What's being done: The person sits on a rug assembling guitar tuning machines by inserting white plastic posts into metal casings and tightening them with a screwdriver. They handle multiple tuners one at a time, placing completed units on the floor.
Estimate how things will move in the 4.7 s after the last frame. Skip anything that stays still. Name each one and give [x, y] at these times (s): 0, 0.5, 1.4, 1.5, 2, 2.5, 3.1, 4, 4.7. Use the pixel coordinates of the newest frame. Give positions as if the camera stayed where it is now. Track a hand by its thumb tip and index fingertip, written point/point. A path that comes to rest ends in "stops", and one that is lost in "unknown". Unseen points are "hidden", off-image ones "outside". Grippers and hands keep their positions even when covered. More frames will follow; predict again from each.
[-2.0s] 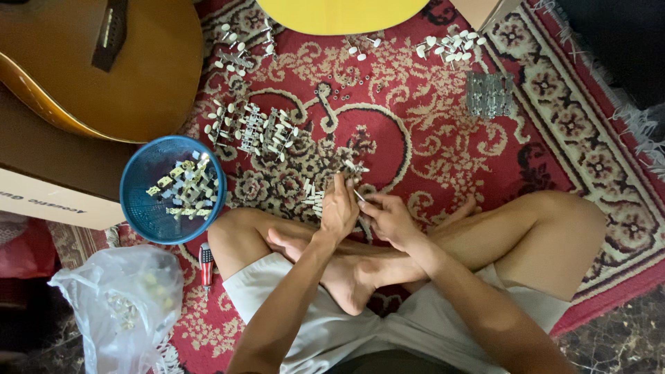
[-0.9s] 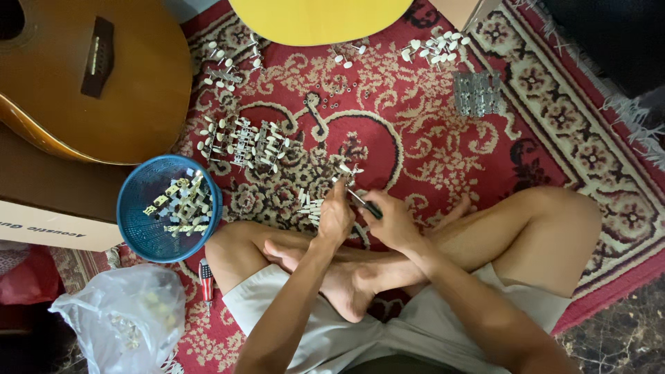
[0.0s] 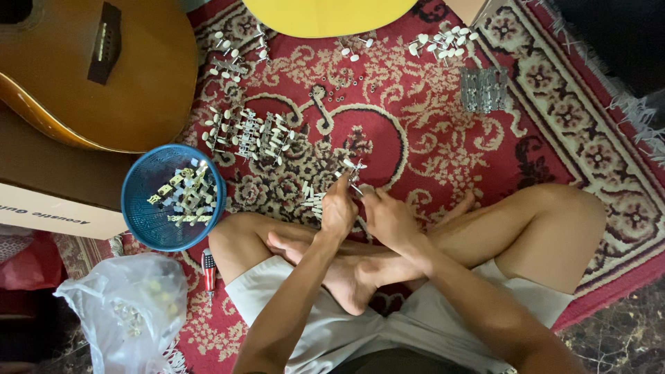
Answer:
metal tuning machine plate with white knobs: [348, 177] [349, 177] [350, 178] [350, 177] [346, 175] [347, 175] [348, 178] [327, 169] [325, 164]
black-handled screwdriver: [366, 199] [367, 201] [366, 201] [369, 204] [368, 201] [371, 200] [370, 206] [394, 174] [407, 150]
left hand: [347, 194]/[351, 174] [348, 189]/[351, 175] [348, 187]/[356, 175] [348, 186]/[354, 171] [346, 185]/[349, 172] [346, 185]/[351, 173] [347, 189]/[353, 176] [329, 175]/[333, 170] [325, 175]/[332, 170]
right hand: [365, 202]/[367, 202] [370, 204]/[365, 192] [367, 200]/[359, 198] [364, 195]/[357, 201] [370, 207]/[368, 201] [367, 198]/[362, 192] [363, 196]/[359, 203] [389, 178]/[388, 174] [404, 127]/[407, 124]

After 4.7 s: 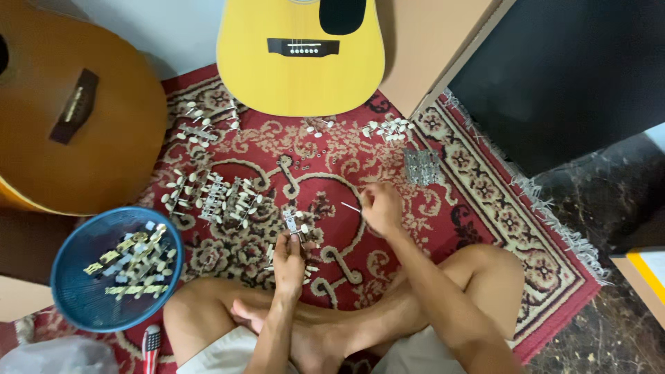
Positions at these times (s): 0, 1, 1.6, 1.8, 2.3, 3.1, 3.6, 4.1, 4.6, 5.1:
metal tuning machine plate with white knobs: [293, 226] [304, 225] [302, 225] [309, 232] [316, 239] [319, 241] [322, 246] [324, 250] [324, 249] [320, 245]
tuning peg with white knob: hidden [394, 139] [358, 223] [343, 252] [335, 255] [338, 257] [340, 260] [340, 264] [336, 254] [337, 249]
left hand: [292, 237]/[299, 232] [306, 231]/[309, 227] [304, 231]/[300, 228] [311, 238]/[305, 231] [318, 245]/[314, 238] [327, 249]/[325, 240] [328, 254]/[327, 242] [330, 256]/[327, 245] [320, 247]/[323, 245] [322, 245]/[321, 243]
right hand: [362, 194]/[364, 191] [396, 143]/[394, 140] [356, 228]/[360, 219] [342, 253]/[342, 244] [334, 254]/[330, 250] [337, 257]/[334, 254] [338, 264]/[335, 259] [336, 267]/[335, 265] [338, 258]/[330, 250] [341, 248]/[332, 244]

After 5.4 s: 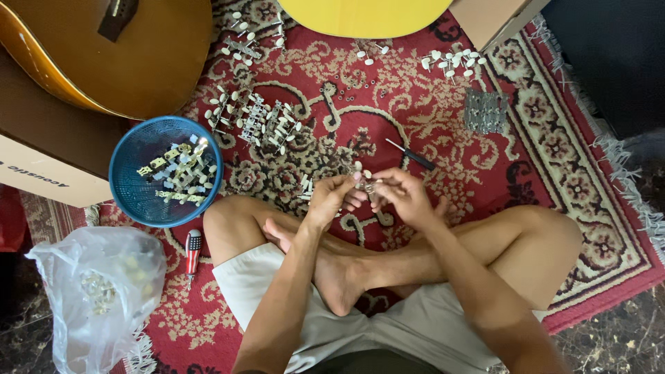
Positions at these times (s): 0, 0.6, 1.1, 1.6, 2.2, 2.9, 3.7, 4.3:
metal tuning machine plate with white knobs: [361, 179] [358, 186] [371, 167] [364, 170] [374, 171] [377, 186] [374, 197] [373, 204]
tuning peg with white knob: [376, 182] [369, 189] [379, 187] [377, 190] [381, 192] [379, 181] [371, 196] [377, 204]
left hand: [362, 174]/[363, 181] [363, 181]/[363, 187] [370, 191]/[371, 165] [372, 196]/[365, 169] [375, 193]/[376, 170] [377, 186]/[379, 189] [370, 193]/[374, 196] [375, 205]/[369, 205]
right hand: [378, 187]/[372, 178] [367, 193]/[367, 196] [376, 189]/[374, 180] [375, 194]/[371, 182] [378, 189]/[377, 187] [382, 185]/[378, 189] [378, 193]/[376, 200] [375, 206]/[378, 212]

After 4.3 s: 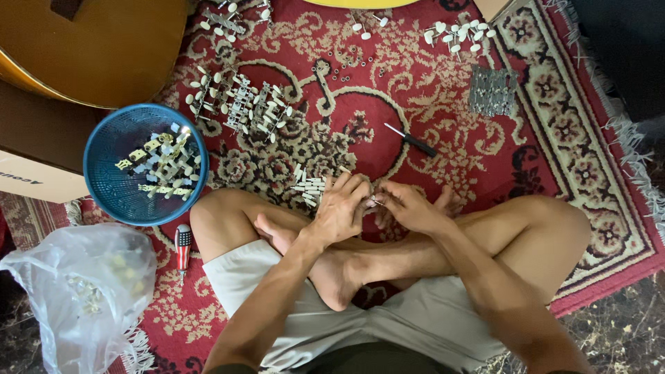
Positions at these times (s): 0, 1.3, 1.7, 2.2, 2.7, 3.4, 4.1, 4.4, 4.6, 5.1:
metal tuning machine plate with white knobs: [370, 201] [360, 155] [364, 154] [353, 168] [361, 168] [362, 156] [365, 156] stops
tuning peg with white knob: [374, 201] [370, 182] [372, 179] [364, 185] [369, 177] [370, 175] [373, 177] [373, 179] [373, 178] [376, 185]
left hand: [372, 201]/[365, 202] [364, 184]/[364, 174] [364, 182]/[365, 172] [354, 186]/[356, 191] [356, 170]/[360, 185] [356, 174]/[360, 194] [357, 176]/[361, 197] [360, 179]/[364, 198] [360, 179]/[364, 200] [363, 189]/[364, 205]
right hand: [372, 202]/[375, 209] [371, 185]/[367, 180] [373, 181]/[370, 174] [362, 188]/[364, 187] [368, 180]/[368, 181] [366, 180]/[367, 176] [369, 181]/[373, 181] [367, 180]/[364, 169] [369, 178]/[363, 169] [374, 187]/[368, 177]

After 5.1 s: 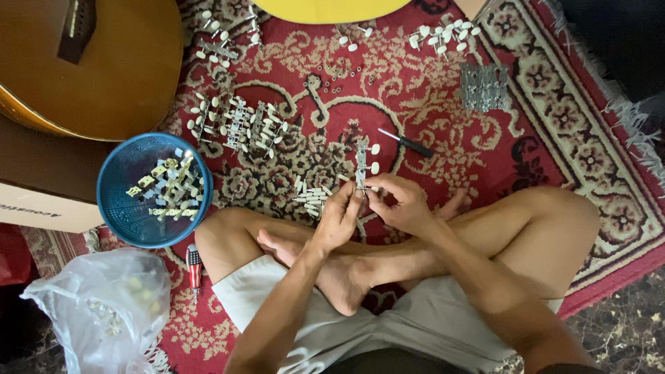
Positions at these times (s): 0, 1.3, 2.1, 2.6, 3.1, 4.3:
metal tuning machine plate with white knobs: [361, 166] [355, 162] [359, 165] [368, 161] [371, 165] [368, 212]
tuning peg with white knob: [371, 189] [364, 183] hidden hidden hidden [350, 218]
left hand: [359, 194]/[363, 210] [355, 186]/[361, 201] [365, 196]/[364, 192] [359, 193]/[363, 192] [365, 191]/[365, 187] [372, 199]/[376, 191]
right hand: [369, 191]/[362, 182] [366, 183]/[353, 176] [367, 187]/[362, 181] [366, 188]/[364, 176] [367, 181]/[363, 174] [392, 151]/[398, 139]

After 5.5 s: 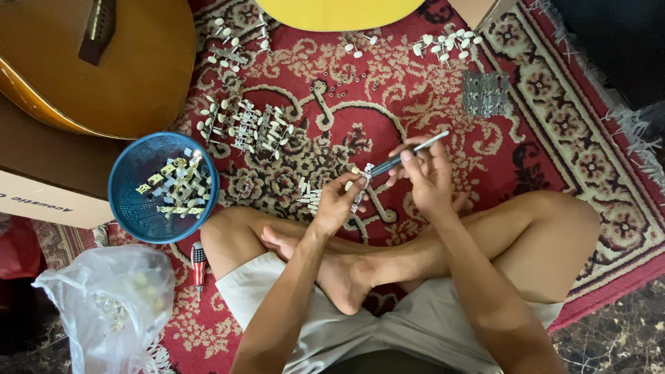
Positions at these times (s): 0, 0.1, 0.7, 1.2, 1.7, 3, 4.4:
metal tuning machine plate with white knobs: [361, 188] [361, 188] [360, 182] [362, 183] [362, 183] [351, 204] [324, 180]
black-handled screwdriver: [408, 153] [405, 151] [434, 137] [390, 166] [404, 159] [413, 165] [400, 172]
left hand: [367, 181]/[368, 183] [366, 181]/[368, 185] [363, 180]/[364, 186] [363, 182]/[363, 187] [364, 182]/[364, 188] [353, 191]/[359, 193] [323, 171]/[323, 173]
right hand: [405, 154]/[408, 142] [403, 151]/[403, 142] [433, 135]/[433, 128] [386, 168]/[388, 160] [398, 160]/[398, 150] [402, 168]/[411, 161] [379, 172]/[378, 171]

